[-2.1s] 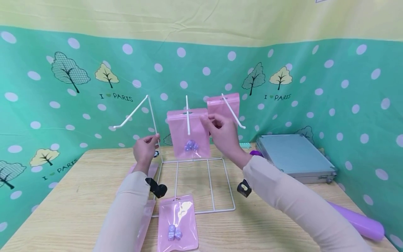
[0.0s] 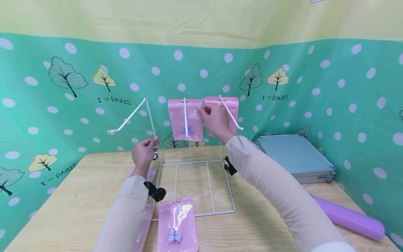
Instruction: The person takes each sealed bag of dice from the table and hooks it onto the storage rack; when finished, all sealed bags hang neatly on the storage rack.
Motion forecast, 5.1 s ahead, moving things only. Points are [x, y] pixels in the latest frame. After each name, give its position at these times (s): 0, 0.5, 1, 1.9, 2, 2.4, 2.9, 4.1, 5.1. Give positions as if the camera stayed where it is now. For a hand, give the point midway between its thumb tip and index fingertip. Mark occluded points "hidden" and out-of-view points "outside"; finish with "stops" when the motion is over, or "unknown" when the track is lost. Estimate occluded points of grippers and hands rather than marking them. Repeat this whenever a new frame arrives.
pink sealed bag of dice: [178, 226] [178, 226] [178, 226] [178, 226] [178, 226] [178, 226] [177, 227] [177, 226] [185, 217]
right hand: [195, 110] [198, 111] [196, 139] [185, 196] [185, 199] [186, 201] [185, 207] [185, 208] [194, 196]

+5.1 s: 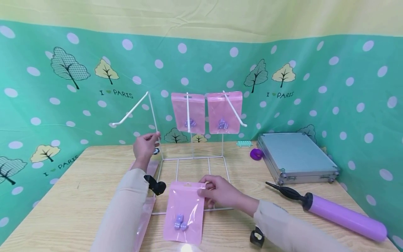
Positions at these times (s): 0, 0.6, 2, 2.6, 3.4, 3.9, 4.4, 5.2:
pink sealed bag of dice: [185, 213] [209, 186] [191, 159] [191, 152] [188, 135] [189, 127] [190, 120] [188, 116]
right hand: [195, 193] [215, 175] [206, 139] [204, 136] [199, 120] [198, 112] [197, 106] [197, 106]

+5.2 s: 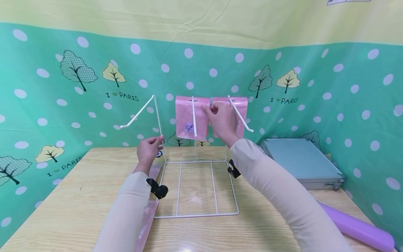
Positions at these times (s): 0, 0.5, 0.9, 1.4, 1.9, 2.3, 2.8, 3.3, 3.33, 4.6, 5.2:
right hand: [203, 110] [207, 115] [209, 127] [223, 146] [226, 156] [226, 156] [224, 156] [223, 153] stops

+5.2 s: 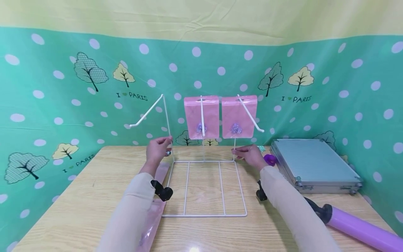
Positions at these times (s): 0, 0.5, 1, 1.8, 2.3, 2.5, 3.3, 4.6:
pink sealed bag of dice: [153, 223] [153, 223] [153, 223] [153, 223] [130, 233] [130, 232] [128, 238] [122, 226]
left hand: [168, 137] [162, 139] [143, 164] [136, 204] [137, 208] [137, 207] [138, 210] [134, 197]

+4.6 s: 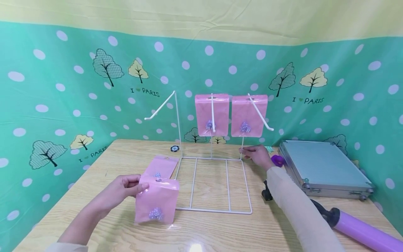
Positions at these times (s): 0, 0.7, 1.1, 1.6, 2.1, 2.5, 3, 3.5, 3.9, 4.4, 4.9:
pink sealed bag of dice: [157, 201] [151, 166] [148, 153] [148, 150] [150, 147] [155, 139] [160, 132] [164, 126] [167, 123] [172, 120] [172, 115]
left hand: [145, 188] [135, 155] [129, 138] [130, 127] [133, 127] [138, 122] [143, 116] [149, 111] [152, 110] [157, 107] [158, 103]

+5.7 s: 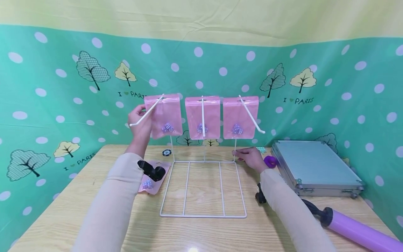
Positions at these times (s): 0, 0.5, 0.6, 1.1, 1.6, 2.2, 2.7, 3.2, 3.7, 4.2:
left hand: [150, 104] [145, 105] [143, 106] [138, 123] [137, 148] [139, 164] [142, 169] [140, 168] stops

